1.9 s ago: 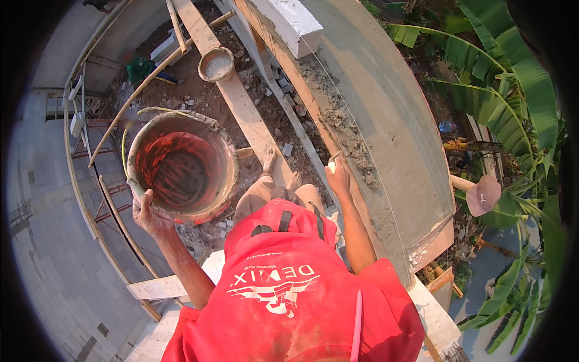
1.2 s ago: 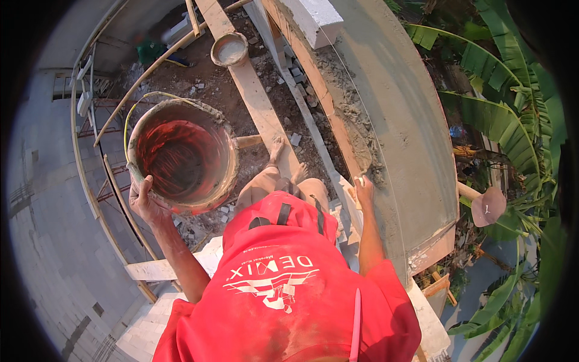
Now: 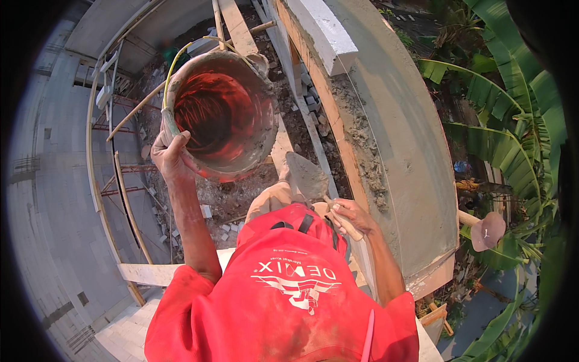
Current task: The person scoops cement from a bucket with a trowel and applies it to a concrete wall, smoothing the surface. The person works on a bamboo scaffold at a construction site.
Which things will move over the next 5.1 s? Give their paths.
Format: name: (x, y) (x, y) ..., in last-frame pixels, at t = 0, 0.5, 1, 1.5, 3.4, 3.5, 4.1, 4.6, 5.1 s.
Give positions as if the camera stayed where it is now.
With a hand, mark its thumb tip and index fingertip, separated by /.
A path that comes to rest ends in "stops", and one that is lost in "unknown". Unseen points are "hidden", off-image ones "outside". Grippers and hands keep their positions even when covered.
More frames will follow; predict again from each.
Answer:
red cement bucket with yellow handle: (220, 115) (227, 118) (254, 127) (245, 129) (253, 132) (250, 133) (252, 122) (254, 132) (212, 149)
trowel with wooden handle: (317, 190) (306, 166) (283, 196) (408, 145) (266, 149) (274, 157) (294, 151) (276, 167) (436, 177)
left hand: (183, 132)/(177, 117) (201, 130)/(198, 129) (232, 155)/(218, 154) (203, 141)/(196, 118) (219, 162)/(206, 167) (219, 160)/(207, 165) (229, 181)/(209, 178) (208, 154)/(202, 152) (178, 156)/(172, 144)
right hand: (334, 200)/(331, 210) (325, 197)/(333, 189) (290, 202)/(301, 210) (383, 199)/(387, 187) (290, 180)/(290, 162) (287, 181)/(288, 165) (282, 171)/(290, 160) (310, 199)/(290, 195) (400, 191)/(406, 190)

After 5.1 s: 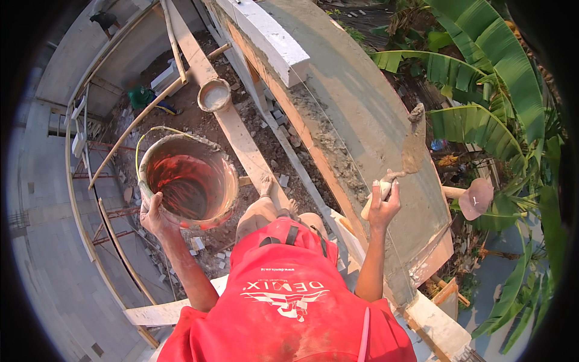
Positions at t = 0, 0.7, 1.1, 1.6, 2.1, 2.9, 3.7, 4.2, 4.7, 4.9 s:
red cement bucket with yellow handle: (188, 181) (126, 164) (92, 109) (107, 121) (127, 119) (179, 123) (184, 125) (178, 119) (170, 108) (170, 108)
trowel with wooden handle: (407, 161) (324, 160) (252, 81) (154, 43) (141, 118) (178, 105) (187, 111) (180, 106) (164, 143) (169, 162)
left hand: (158, 193)/(150, 182) (137, 198)/(133, 194) (146, 148)/(141, 155) (139, 130)/(137, 131) (176, 207)/(175, 219) (208, 211)/(207, 223) unknown
right hand: (375, 183)/(381, 181) (314, 177)/(326, 174) (251, 122)/(260, 117) (163, 73)/(163, 68) (155, 118)/(155, 119) (180, 112)/(181, 112) (185, 116)/(187, 116) (180, 114)/(181, 113) (172, 144)/(173, 143) (176, 158)/(177, 157)

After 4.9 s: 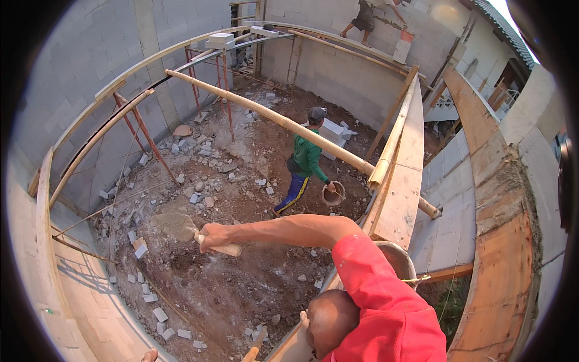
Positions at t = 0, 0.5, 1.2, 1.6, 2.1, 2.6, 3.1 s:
trowel with wooden handle: (188, 233) (94, 312) (100, 346) (106, 359) outside outside outside
left hand: outside/(143, 354) outside/(154, 356) outside outside outside outside outside
right hand: (203, 251)/(208, 249) (111, 339)/(117, 339) outside outside outside/(204, 352) (209, 280)/(209, 275) (228, 285)/(229, 280)

